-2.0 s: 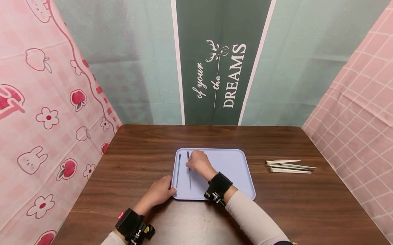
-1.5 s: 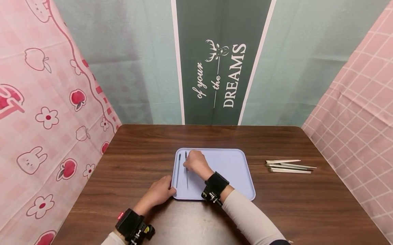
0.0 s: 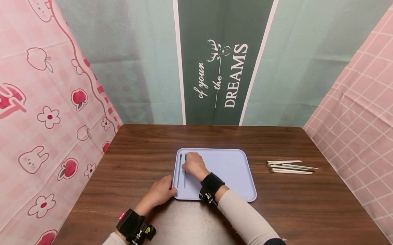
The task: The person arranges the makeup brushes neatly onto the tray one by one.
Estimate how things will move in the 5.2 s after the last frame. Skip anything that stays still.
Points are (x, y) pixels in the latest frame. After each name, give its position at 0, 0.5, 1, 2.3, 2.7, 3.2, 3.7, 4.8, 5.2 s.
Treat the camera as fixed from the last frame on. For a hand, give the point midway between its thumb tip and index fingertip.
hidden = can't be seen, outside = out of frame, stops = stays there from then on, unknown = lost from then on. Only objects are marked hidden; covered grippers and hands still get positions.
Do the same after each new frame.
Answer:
right hand: (190, 167) (190, 167) (190, 167) (201, 165) (212, 165) (229, 165) (247, 167) (279, 173) (285, 175)

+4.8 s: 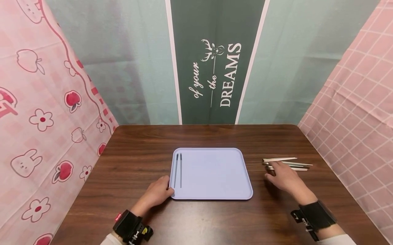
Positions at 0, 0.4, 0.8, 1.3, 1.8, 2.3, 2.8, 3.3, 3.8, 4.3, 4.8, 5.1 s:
cream-handled makeup brush: (287, 169) (287, 169) (287, 169) (287, 169) (287, 169) (287, 171) (288, 173) (287, 174) (286, 173) (283, 171) (272, 169) (266, 169)
right hand: (274, 170) (281, 172) (285, 174) (286, 175) (286, 174) (289, 174) (290, 175) (292, 176) (293, 176) (288, 174) (277, 172) (271, 171)

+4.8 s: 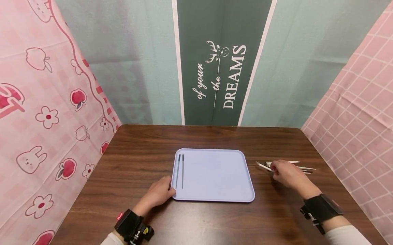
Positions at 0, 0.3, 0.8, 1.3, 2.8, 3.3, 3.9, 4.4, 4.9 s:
cream-handled makeup brush: (274, 172) (269, 171) (259, 171) (251, 173) (226, 172) (214, 171) (205, 171) (199, 171) (195, 171)
right hand: (280, 175) (273, 173) (265, 172) (254, 172) (232, 170) (220, 169) (210, 168) (204, 169) (199, 169)

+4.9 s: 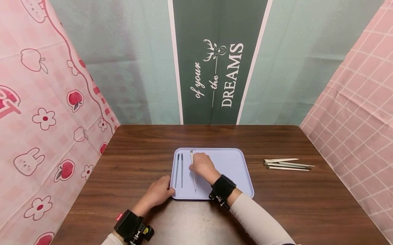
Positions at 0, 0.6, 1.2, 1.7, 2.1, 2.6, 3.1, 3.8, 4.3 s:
right hand: (198, 168) (195, 168) (194, 169) (194, 169) (193, 168) (193, 168) (200, 165) (219, 167) (234, 168)

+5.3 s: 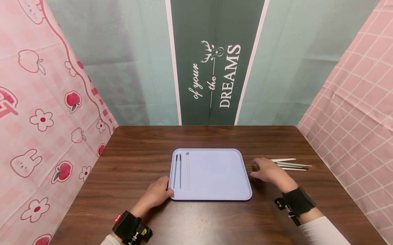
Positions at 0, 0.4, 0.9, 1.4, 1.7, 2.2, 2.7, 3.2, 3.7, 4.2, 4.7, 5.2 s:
white-handled makeup brush: (286, 168) (286, 168) (286, 168) (286, 168) (286, 168) (286, 169) (285, 172) (284, 171) (280, 171) (272, 172) (264, 174) (256, 174)
right hand: (259, 170) (267, 171) (278, 173) (283, 174) (284, 174) (288, 172) (287, 174) (286, 173) (282, 172) (273, 171) (263, 170) (258, 169)

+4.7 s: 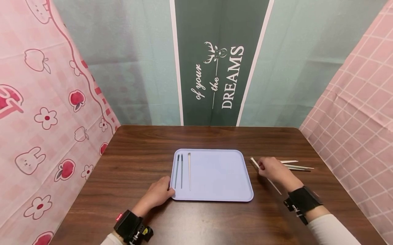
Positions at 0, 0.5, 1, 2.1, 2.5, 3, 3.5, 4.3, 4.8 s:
white-handled makeup brush: (266, 176) (257, 175) (249, 174) (227, 174) (221, 173) (215, 174) (208, 173) (201, 173) (198, 172)
right hand: (265, 171) (260, 170) (253, 170) (231, 168) (226, 168) (219, 168) (213, 168) (205, 167) (202, 166)

